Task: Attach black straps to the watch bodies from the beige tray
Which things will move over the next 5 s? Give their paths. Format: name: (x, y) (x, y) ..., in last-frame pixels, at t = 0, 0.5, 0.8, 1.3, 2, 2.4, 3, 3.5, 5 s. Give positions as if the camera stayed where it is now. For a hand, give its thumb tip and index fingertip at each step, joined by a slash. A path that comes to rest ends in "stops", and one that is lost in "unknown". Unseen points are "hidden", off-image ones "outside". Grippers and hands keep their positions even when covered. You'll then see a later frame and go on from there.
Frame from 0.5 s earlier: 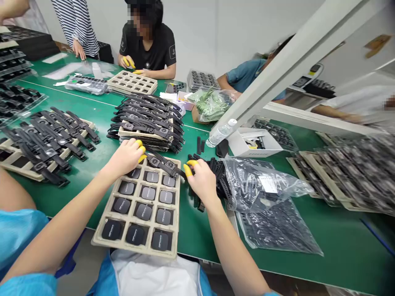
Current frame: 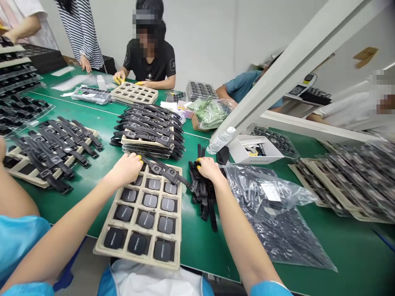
black smartwatch: (141, 165) (154, 159) (181, 177) (185, 182) (185, 184) (186, 183) (186, 184) (176, 172) (186, 184)
black watch straps: (196, 167) (218, 174) (192, 199) (193, 196) (193, 197) (192, 194) (193, 196) (188, 190) (191, 193)
left hand: (136, 168)/(137, 169) (155, 164)/(154, 160) (181, 184)/(186, 178) (181, 186)/(191, 180) (175, 187)/(191, 181) (183, 188)/(193, 179) (184, 190)/(191, 182) (183, 170)/(178, 169) (184, 189)/(194, 182)
right hand: (200, 166)/(197, 162) (214, 166)/(208, 172) (192, 183)/(187, 192) (190, 184)/(188, 198) (186, 186)/(183, 192) (190, 184)/(186, 190) (188, 185)/(184, 190) (187, 186)/(182, 195) (192, 184)/(189, 193)

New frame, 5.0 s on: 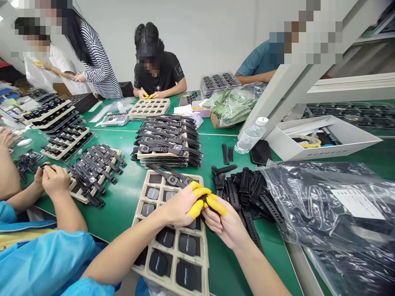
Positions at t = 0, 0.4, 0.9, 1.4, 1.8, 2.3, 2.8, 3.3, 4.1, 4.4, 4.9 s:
black smartwatch: (202, 198) (203, 200) (205, 205) (203, 202) (192, 181) (158, 175) stops
black smartwatch: hidden hidden hidden hidden hidden (192, 200) (192, 200) (192, 200) (199, 193) (199, 199) (201, 197)
black watch straps: (211, 209) (207, 215) (209, 220) (207, 213) (208, 196) hidden hidden hidden hidden hidden hidden
black watch straps: hidden hidden hidden hidden hidden hidden (247, 189) (252, 189) (212, 219) (213, 221) (210, 213)
left hand: (202, 204)/(213, 195) (202, 205)/(210, 196) (205, 209)/(208, 198) (202, 207)/(209, 199) (184, 185)/(191, 174) (145, 171)/(150, 174) (148, 170)/(150, 171) (188, 203)/(185, 203) (194, 200)/(205, 191) (194, 201)/(211, 193) (193, 199)/(209, 191)
right hand: (209, 198)/(210, 208) (206, 199)/(207, 207) (207, 200)/(214, 212) (204, 198)/(209, 209) (205, 200)/(203, 200) (238, 194)/(237, 179) (241, 188)/(240, 179) (246, 188)/(243, 181) (209, 202)/(206, 207) (203, 203)/(200, 206) (204, 202)/(201, 205)

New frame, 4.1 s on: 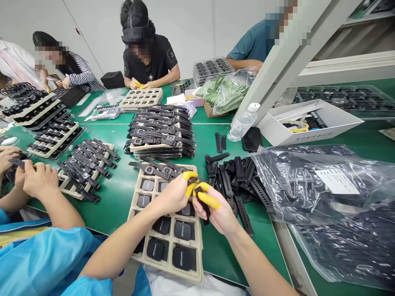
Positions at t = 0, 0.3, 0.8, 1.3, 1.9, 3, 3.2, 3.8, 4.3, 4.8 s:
black smartwatch: (193, 182) (193, 188) (194, 186) (196, 185) (195, 185) (195, 184) (196, 187) (197, 187) (195, 183) (183, 190)
black watch straps: (204, 206) (206, 207) (203, 200) (206, 197) (205, 194) (202, 203) (202, 203) (203, 198) (207, 190) (196, 194)
left hand: (188, 188)/(198, 179) (188, 189)/(203, 181) (186, 188)/(202, 179) (189, 188)/(204, 177) (189, 190)/(199, 181) (190, 187)/(202, 177) (187, 188)/(205, 179) (194, 193)/(206, 180) (188, 186)/(201, 173) (167, 180)/(171, 182)

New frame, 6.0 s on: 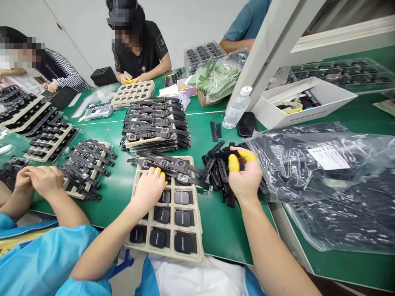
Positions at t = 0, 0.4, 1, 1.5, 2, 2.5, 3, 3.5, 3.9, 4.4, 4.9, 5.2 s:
black smartwatch: (165, 178) (170, 169) (189, 177) (190, 179) (191, 178) (192, 177) (183, 173) (165, 160) (193, 179) stops
black watch straps: (239, 162) (211, 180) (199, 192) (199, 192) (201, 187) (202, 188) (204, 196) (188, 182) (197, 199) (198, 197) stops
left hand: (162, 182)/(161, 182) (171, 175)/(173, 170) (184, 181)/(197, 171) (185, 182)/(198, 172) (184, 181)/(198, 171) (188, 183)/(197, 171) (184, 174)/(183, 168) (171, 159)/(169, 152) (186, 180)/(201, 170) stops
right hand: (233, 157)/(231, 150) (210, 170)/(208, 171) (192, 182)/(191, 187) (194, 183)/(191, 188) (196, 179)/(197, 184) (194, 178)/(197, 185) (193, 178)/(193, 188) (196, 177)/(197, 180) (194, 183)/(195, 189) stops

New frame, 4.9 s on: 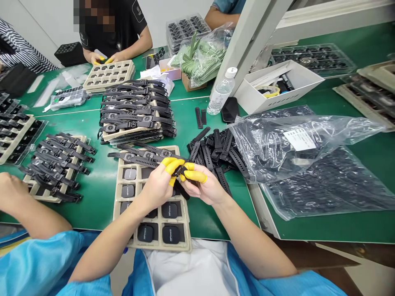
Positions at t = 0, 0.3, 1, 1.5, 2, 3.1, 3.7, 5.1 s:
black smartwatch: (180, 171) (178, 171) (179, 172) (159, 164) (148, 171) stops
black smartwatch: (129, 173) (129, 173) (129, 173) hidden hidden (126, 167) (175, 173) (163, 166)
black watch straps: (183, 190) (183, 188) (186, 182) (177, 170) (162, 174) hidden hidden hidden
left hand: (170, 174)/(184, 161) (169, 174)/(185, 161) (178, 180)/(185, 164) (150, 168)/(162, 153) (131, 166)/(135, 168) (131, 171)/(131, 166) (170, 176)/(185, 164) (166, 166)/(165, 161)
right hand: (183, 172)/(182, 178) (181, 174)/(181, 179) (180, 172)/(180, 177) (180, 177)/(178, 174) (168, 178)/(168, 175) unknown

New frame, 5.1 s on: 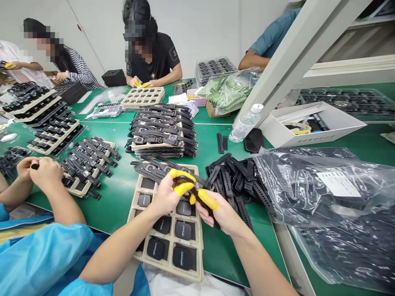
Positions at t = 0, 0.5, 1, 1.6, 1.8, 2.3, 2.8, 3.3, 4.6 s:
black smartwatch: (185, 181) (177, 173) (197, 190) (199, 190) (197, 190) (175, 183) (149, 184) stops
black smartwatch: (185, 207) (185, 207) (185, 207) (185, 207) (185, 207) (185, 207) (185, 207) (185, 207) (194, 192)
black watch straps: (206, 206) (195, 202) (202, 210) (205, 200) (203, 199) (192, 192) hidden hidden hidden
black watch straps: hidden hidden hidden hidden hidden hidden (252, 179) (266, 178) (203, 208)
left hand: (190, 182)/(187, 177) (184, 172)/(182, 166) (189, 191)/(206, 182) (195, 196)/(207, 181) (195, 197)/(205, 184) (164, 182)/(175, 177) (141, 182)/(143, 182) (141, 174)/(139, 173) (188, 194)/(203, 185)
right hand: (198, 191)/(197, 205) (204, 187)/(205, 192) (198, 193)/(198, 197) (202, 190)/(203, 195) (199, 190)/(199, 195) (198, 197)/(194, 196) (242, 178)/(249, 171) (256, 171)/(257, 170) (196, 197)/(194, 202)

